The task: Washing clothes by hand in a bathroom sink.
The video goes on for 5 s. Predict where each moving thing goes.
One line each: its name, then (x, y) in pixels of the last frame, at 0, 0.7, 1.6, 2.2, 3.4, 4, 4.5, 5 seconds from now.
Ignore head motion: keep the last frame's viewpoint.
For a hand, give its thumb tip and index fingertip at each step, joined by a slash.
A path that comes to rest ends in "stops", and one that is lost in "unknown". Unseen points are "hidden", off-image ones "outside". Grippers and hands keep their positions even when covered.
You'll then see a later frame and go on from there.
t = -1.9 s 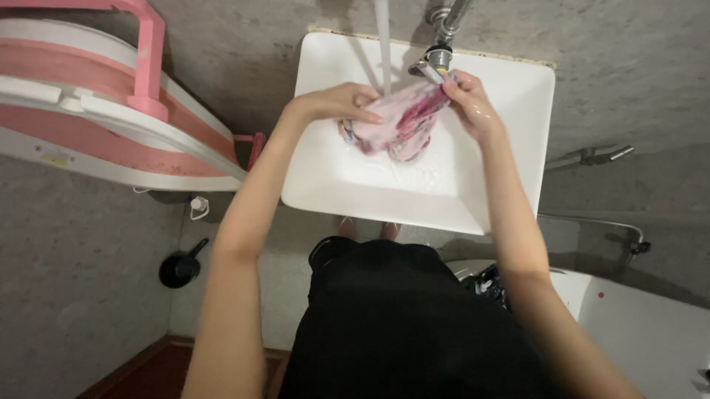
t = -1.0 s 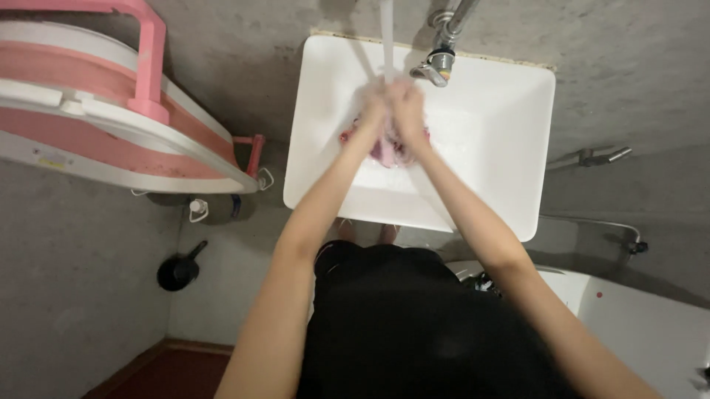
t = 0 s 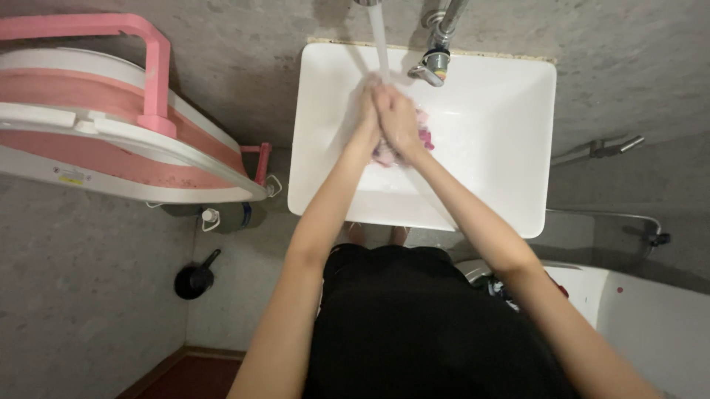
pink floral garment: (399, 133) (397, 131) (371, 127) (384, 110) (387, 134) (399, 130) (350, 124) (347, 116)
chrome faucet lever: (428, 74) (443, 77) (432, 80) stops
left hand: (374, 78)/(387, 80) (404, 155)/(396, 103) (358, 115)/(329, 90) (379, 94)/(370, 83) (383, 94)/(398, 100) (378, 83)/(390, 92) (311, 91)/(319, 97) (306, 87)/(314, 95)
right hand: (383, 88)/(386, 98) (448, 68)/(427, 107) (388, 105)/(371, 106) (431, 96)/(406, 106) (369, 132)/(373, 128) (407, 169)/(408, 130) (411, 165)/(408, 152) (467, 101)/(482, 69)

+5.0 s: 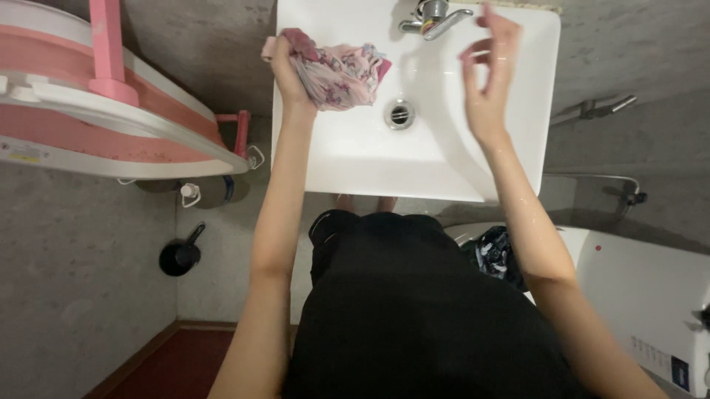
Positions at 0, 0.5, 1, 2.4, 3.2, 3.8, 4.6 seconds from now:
pink floral garment: (335, 73) (322, 74) (329, 72) (377, 84) (417, 93) (408, 95) (391, 89)
left hand: (288, 39)/(297, 48) (278, 34)/(288, 37) (301, 34)/(310, 38) (352, 47)/(357, 26) (330, 80)/(335, 64) (354, 64)/(358, 63) (327, 64)/(317, 50)
right hand: (469, 51)/(488, 12) (423, 78)/(418, 44) (383, 38)/(378, 49) (389, 116)/(401, 67) (473, 77)/(515, 31) (418, 132)/(419, 87) (445, 80)/(443, 78)

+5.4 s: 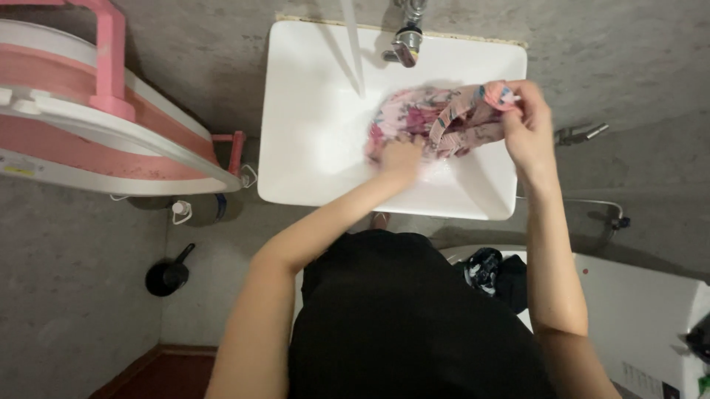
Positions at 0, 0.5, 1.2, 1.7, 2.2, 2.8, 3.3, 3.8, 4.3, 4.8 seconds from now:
pink floral garment: (433, 122) (411, 109) (399, 143) (385, 133) (387, 127) (389, 134) (389, 131) (385, 123) (386, 113) (382, 121)
left hand: (420, 165)/(411, 142) (352, 61)/(338, 54) (361, 158)/(337, 146) (389, 127)/(380, 92) (383, 115)/(376, 91) (392, 123)/(385, 92) (384, 119)/(382, 94) (389, 141)/(386, 93) (380, 133)/(382, 94) (390, 110)/(389, 96)
right hand: (513, 111)/(504, 89) (535, 60)/(523, 70) (458, 186)/(449, 157) (385, 137)/(383, 108) (394, 127)/(391, 101) (396, 120)/(394, 96) (397, 118)/(399, 100) (376, 137)/(390, 93) (391, 124)/(400, 91) (394, 104)/(396, 102)

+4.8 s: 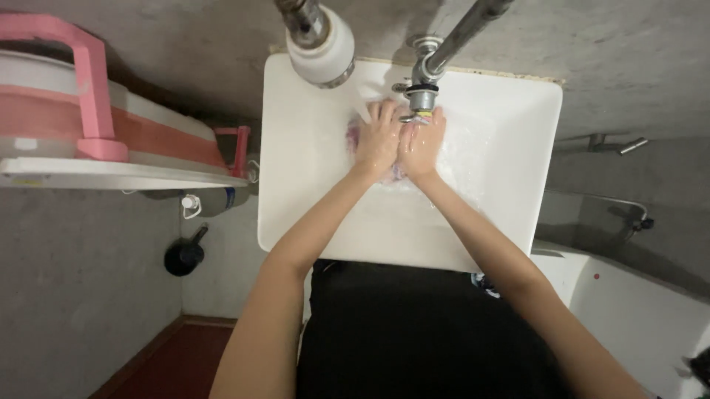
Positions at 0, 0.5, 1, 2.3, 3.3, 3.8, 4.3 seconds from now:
pink floral garment: (393, 142) (399, 141) (393, 174) (402, 157) (404, 156) (399, 153) (406, 161)
left hand: (402, 129)/(402, 111) (360, 160)/(355, 116) (342, 192)/(326, 172) (395, 150)/(401, 128) (401, 165)/(394, 120) (395, 157)/(393, 124) (365, 130)/(365, 124)
right hand: (407, 125)/(408, 121) (427, 184)/(423, 162) (454, 205)/(458, 198) (421, 156)/(422, 146) (395, 181)/(422, 129) (397, 171)/(408, 137) (472, 133)/(485, 115)

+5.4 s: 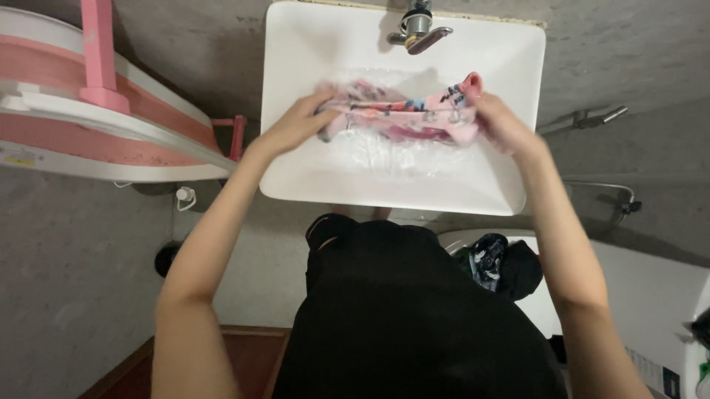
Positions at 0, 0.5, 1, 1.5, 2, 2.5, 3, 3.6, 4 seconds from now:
pink floral garment: (402, 113) (405, 100) (397, 108) (392, 109) (395, 114) (392, 114) (350, 144) stops
left hand: (340, 114)/(340, 108) (347, 82)/(349, 62) (387, 116)/(383, 86) (390, 87)/(381, 79) (389, 106)/(376, 85) (379, 116)/(369, 69) (219, 288)/(179, 289) outside outside
right hand: (465, 91)/(456, 112) (456, 90)/(476, 62) (406, 115)/(409, 94) (397, 92)/(400, 90) (399, 108)/(405, 97) (399, 132)/(401, 85) (269, 231)/(243, 219) outside outside

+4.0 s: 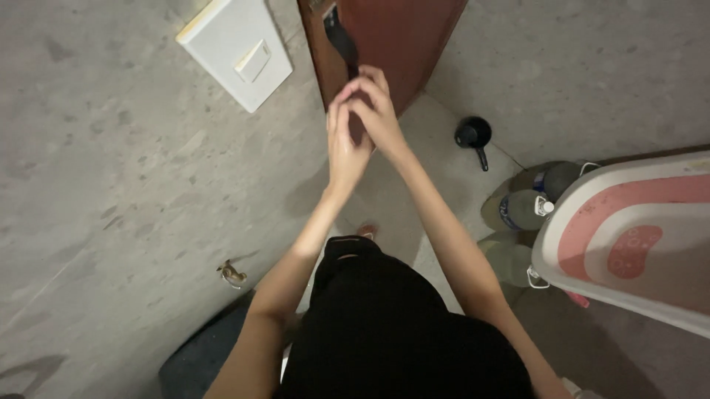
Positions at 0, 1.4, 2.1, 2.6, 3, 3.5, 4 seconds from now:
left hand: (367, 133)/(354, 96) (528, 222)/(542, 192) outside outside outside outside outside
right hand: (349, 103)/(346, 98) (534, 207)/(546, 181) outside outside outside outside outside

